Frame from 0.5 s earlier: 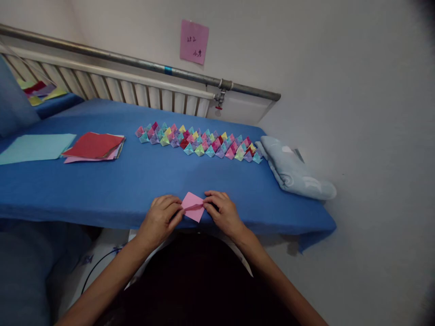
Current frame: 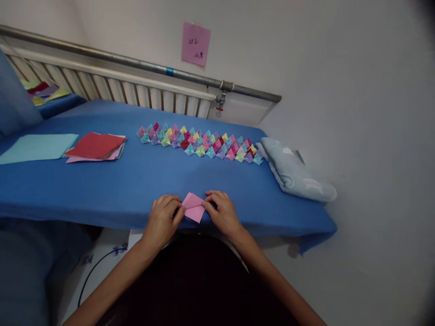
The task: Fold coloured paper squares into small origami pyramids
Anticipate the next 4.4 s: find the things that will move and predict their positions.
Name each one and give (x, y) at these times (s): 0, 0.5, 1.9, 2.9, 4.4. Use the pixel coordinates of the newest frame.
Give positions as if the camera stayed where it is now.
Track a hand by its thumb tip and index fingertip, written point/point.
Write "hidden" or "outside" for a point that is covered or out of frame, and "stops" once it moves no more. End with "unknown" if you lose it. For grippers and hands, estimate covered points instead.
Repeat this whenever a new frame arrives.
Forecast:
left hand: (183, 206)/(183, 209) (182, 204)/(181, 209) (177, 213)/(192, 209) (188, 214)/(187, 210) (182, 210)/(185, 211)
right hand: (204, 201)/(204, 204) (203, 199)/(204, 204) (209, 198)/(208, 198) (203, 222)/(199, 204) (196, 207)/(192, 208)

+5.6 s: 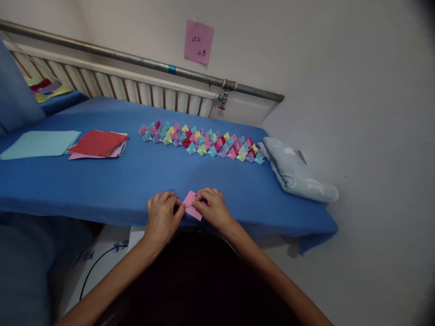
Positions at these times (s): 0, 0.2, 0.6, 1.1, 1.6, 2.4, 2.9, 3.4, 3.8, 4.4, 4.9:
folded pink paper: (192, 205) (192, 205) (192, 205) (194, 207) (196, 208) (193, 205) (200, 193) (200, 197) (197, 209) (199, 203) (199, 203)
left hand: (182, 202)/(181, 206) (182, 202)/(181, 206) (180, 202)/(182, 201) (185, 207)/(192, 210) (189, 204)/(192, 207) (187, 201)/(188, 196) (194, 193)/(189, 193) (194, 194)/(196, 198) (188, 214)/(194, 211) (189, 204)/(187, 206) (189, 201)/(184, 205)
right hand: (194, 201)/(196, 205) (195, 200)/(197, 205) (196, 200)/(197, 204) (194, 197)/(198, 202) (194, 189)/(200, 190) (219, 190)/(220, 190) (200, 197)/(197, 191) (207, 199)/(200, 197) (203, 215)/(198, 211) (208, 207)/(207, 210) (207, 205)/(209, 212)

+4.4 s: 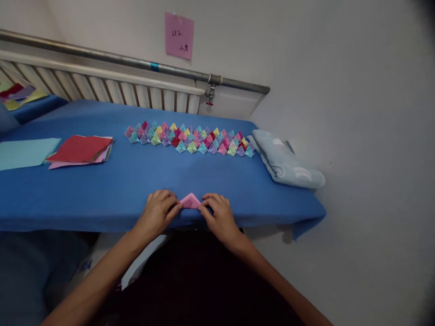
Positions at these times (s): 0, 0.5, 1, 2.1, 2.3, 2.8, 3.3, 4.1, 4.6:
left hand: (181, 204)/(180, 206) (181, 201)/(177, 205) (181, 199)/(177, 203) (181, 198)/(177, 202) (181, 198)/(177, 201) (182, 198)/(178, 201) (187, 202)/(194, 202) (187, 201)/(193, 197) (187, 201)/(190, 200)
right hand: (200, 204)/(200, 208) (200, 203)/(202, 209) (201, 203)/(203, 210) (199, 204)/(195, 202) (198, 206)/(188, 206) (198, 207)/(188, 206) (198, 207)/(187, 205) (192, 209)/(188, 205) (188, 203)/(190, 206)

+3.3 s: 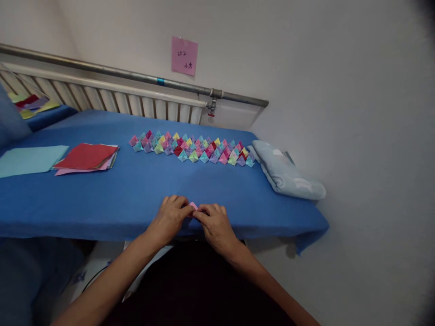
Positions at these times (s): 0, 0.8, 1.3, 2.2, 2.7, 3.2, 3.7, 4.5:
left hand: (187, 211)/(194, 211) (187, 210)/(194, 206) (187, 210)/(191, 209) (178, 212)/(187, 205) (184, 222)/(195, 216) (191, 220)/(195, 216) (191, 215)/(194, 209) (194, 208)/(193, 205)
right hand: (199, 216)/(188, 214) (192, 219)/(189, 214) (188, 212)/(191, 216) (192, 212)/(192, 215) (200, 214)/(198, 206) (211, 214)/(208, 206) (212, 213)/(209, 208) (202, 206)/(201, 196)

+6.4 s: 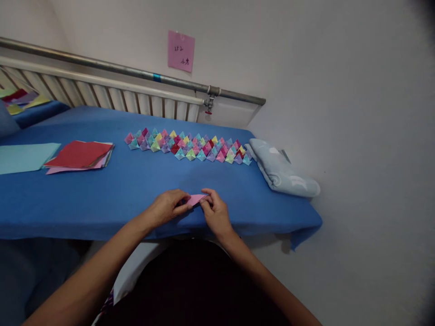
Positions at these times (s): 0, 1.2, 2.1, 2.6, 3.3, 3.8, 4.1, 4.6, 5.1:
folded pink paper: (195, 199) (189, 192) (187, 191) (186, 191) (183, 199) (182, 201) (186, 203) (189, 205) (197, 199)
left hand: (191, 204)/(192, 200) (191, 196)/(188, 195) (183, 193)/(184, 199) (183, 195)/(186, 199) (179, 191)/(175, 197) (178, 191)/(172, 198) (181, 194)/(177, 202) (183, 196)/(180, 204) (186, 212)/(182, 211)
right hand: (202, 198)/(199, 191) (194, 198)/(189, 180) (192, 193)/(188, 182) (189, 198)/(183, 186) (188, 198)/(184, 196) (184, 200)/(183, 196) (187, 200)/(186, 197) (188, 200)/(187, 201) (198, 196)/(197, 199)

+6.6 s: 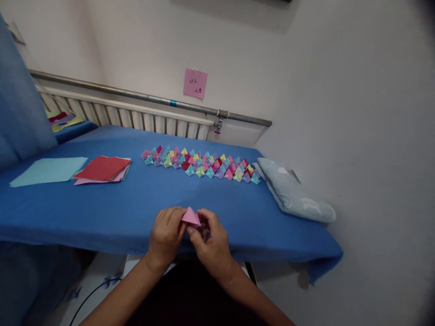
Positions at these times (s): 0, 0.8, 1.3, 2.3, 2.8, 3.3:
folded pink paper: (191, 217) (184, 216) (186, 213) (191, 220) (185, 223) (186, 232)
left hand: (187, 216)/(187, 213) (179, 214)/(185, 215) (182, 211)/(183, 219) (187, 222)/(188, 214) (187, 223)/(182, 208) (186, 235)/(188, 216)
right hand: (192, 227)/(194, 211) (191, 227)/(192, 211) (188, 224)/(188, 212) (201, 219)/(193, 217) (201, 231)/(193, 230) (194, 231)/(191, 229)

